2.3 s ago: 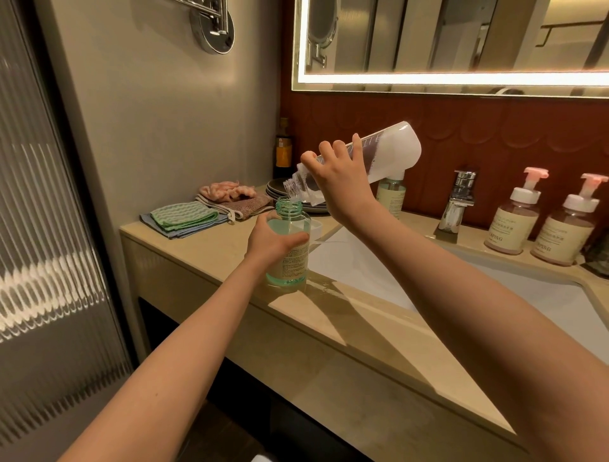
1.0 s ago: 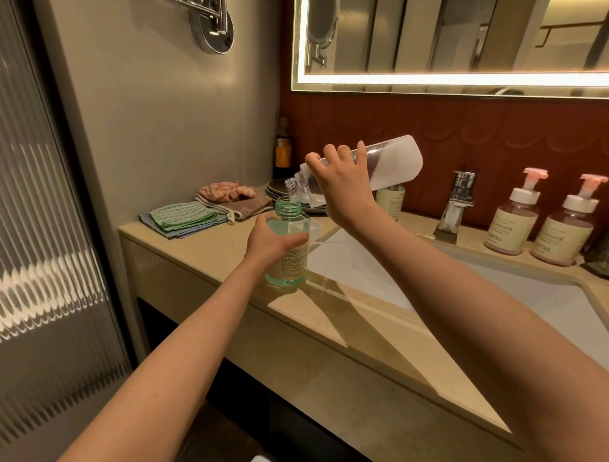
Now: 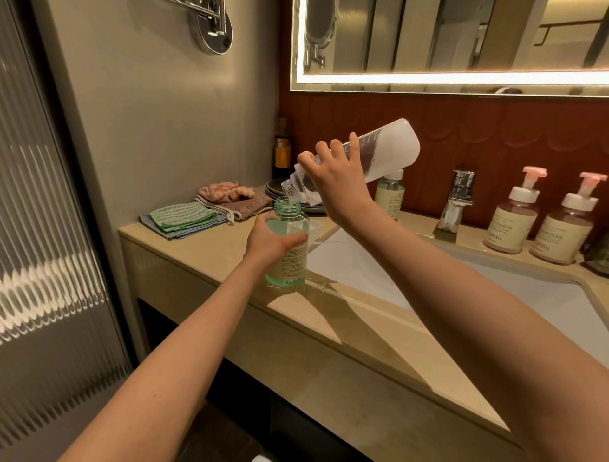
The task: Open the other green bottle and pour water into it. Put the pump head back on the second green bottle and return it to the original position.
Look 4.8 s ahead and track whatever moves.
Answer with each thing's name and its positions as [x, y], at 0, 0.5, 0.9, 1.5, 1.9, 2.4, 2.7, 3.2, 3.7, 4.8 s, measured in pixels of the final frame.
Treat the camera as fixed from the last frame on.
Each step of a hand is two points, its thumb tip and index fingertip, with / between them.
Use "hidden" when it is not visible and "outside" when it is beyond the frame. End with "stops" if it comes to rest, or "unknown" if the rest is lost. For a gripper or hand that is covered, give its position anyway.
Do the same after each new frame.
clear plastic water bottle: [355, 163] [359, 190] [349, 210] [326, 161] [270, 162] [214, 194] [216, 204] [219, 206] [219, 200] [219, 200]
left hand: [305, 233]/[275, 214] [306, 234]/[275, 214] [305, 233]/[277, 213] [282, 146]/[279, 157] [239, 127]/[259, 141] [192, 156]/[207, 170] [196, 166]/[209, 175] [203, 164]/[188, 157] [268, 186]/[268, 178] [278, 220]/[279, 211]
right hand: [323, 183]/[306, 151] [334, 199]/[320, 160] [327, 221]/[327, 187] [301, 160]/[331, 132] [232, 146]/[267, 131] [196, 173]/[214, 174] [200, 186]/[217, 187] [217, 188]/[234, 183] [279, 175]/[281, 173] [285, 226]/[291, 227]

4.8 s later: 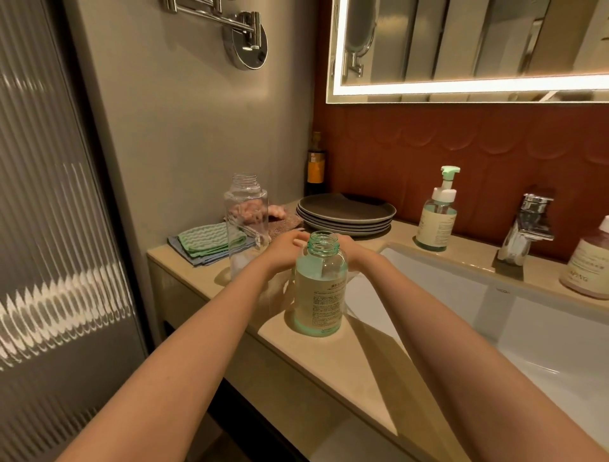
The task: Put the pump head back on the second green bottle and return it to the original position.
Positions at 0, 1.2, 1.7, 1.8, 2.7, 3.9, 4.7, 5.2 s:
green and white pump head: hidden [343, 136] [330, 206] [330, 206] [323, 229] [324, 224] stops
left hand: [310, 251]/[312, 239] [342, 262]/[325, 216] [341, 261]/[322, 220] [341, 260]/[321, 219] [341, 263]/[320, 223] [337, 266]/[317, 222] [333, 267]/[313, 223] [331, 267]/[314, 225]
right hand: [318, 257]/[325, 260] [330, 142]/[345, 129] [318, 216]/[331, 201] [316, 216]/[330, 204] [327, 224]/[331, 224] [297, 243]/[320, 251] [290, 248]/[318, 237] [297, 244]/[315, 238]

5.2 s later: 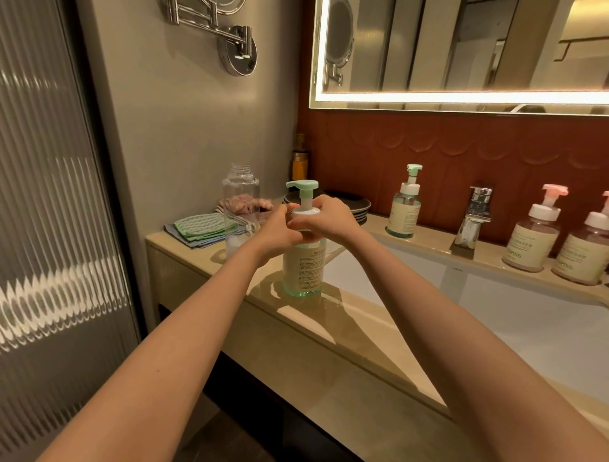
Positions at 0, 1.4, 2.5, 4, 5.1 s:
green soap bottle with label: [304, 259] [304, 259] [306, 261] [369, 233] [436, 224]
green and white pump head: [305, 200] [308, 201] [312, 197] [384, 175] [446, 188]
left hand: [313, 240]/[299, 208] [315, 239]/[293, 204] [312, 241]/[294, 205] [395, 221]/[357, 193] [451, 221]/[428, 188]
right hand: [286, 222]/[300, 217] [283, 217]/[294, 214] [288, 208]/[315, 211] [369, 171]/[386, 184] [435, 229]/[460, 212]

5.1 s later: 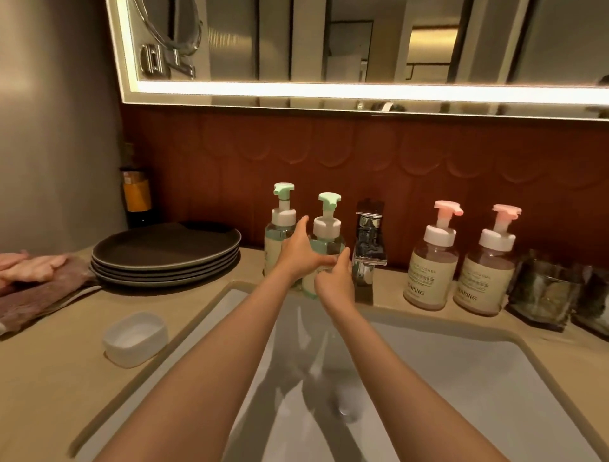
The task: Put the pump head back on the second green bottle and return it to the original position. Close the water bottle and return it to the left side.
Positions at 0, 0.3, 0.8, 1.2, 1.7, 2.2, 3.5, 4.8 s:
white bottle cap: [136, 339] [136, 339] [136, 339] [136, 339] [128, 342] [19, 265] outside outside
left hand: [340, 260]/[306, 213] [336, 253]/[312, 210] [309, 248]/[304, 203] [205, 281]/[204, 264] [156, 346]/[140, 289] [93, 218]/[56, 214] outside outside
right hand: [321, 274]/[349, 243] [315, 270]/[348, 242] [316, 270]/[338, 246] [215, 312]/[223, 276] [157, 338]/[172, 300] [39, 266]/[99, 224] outside outside

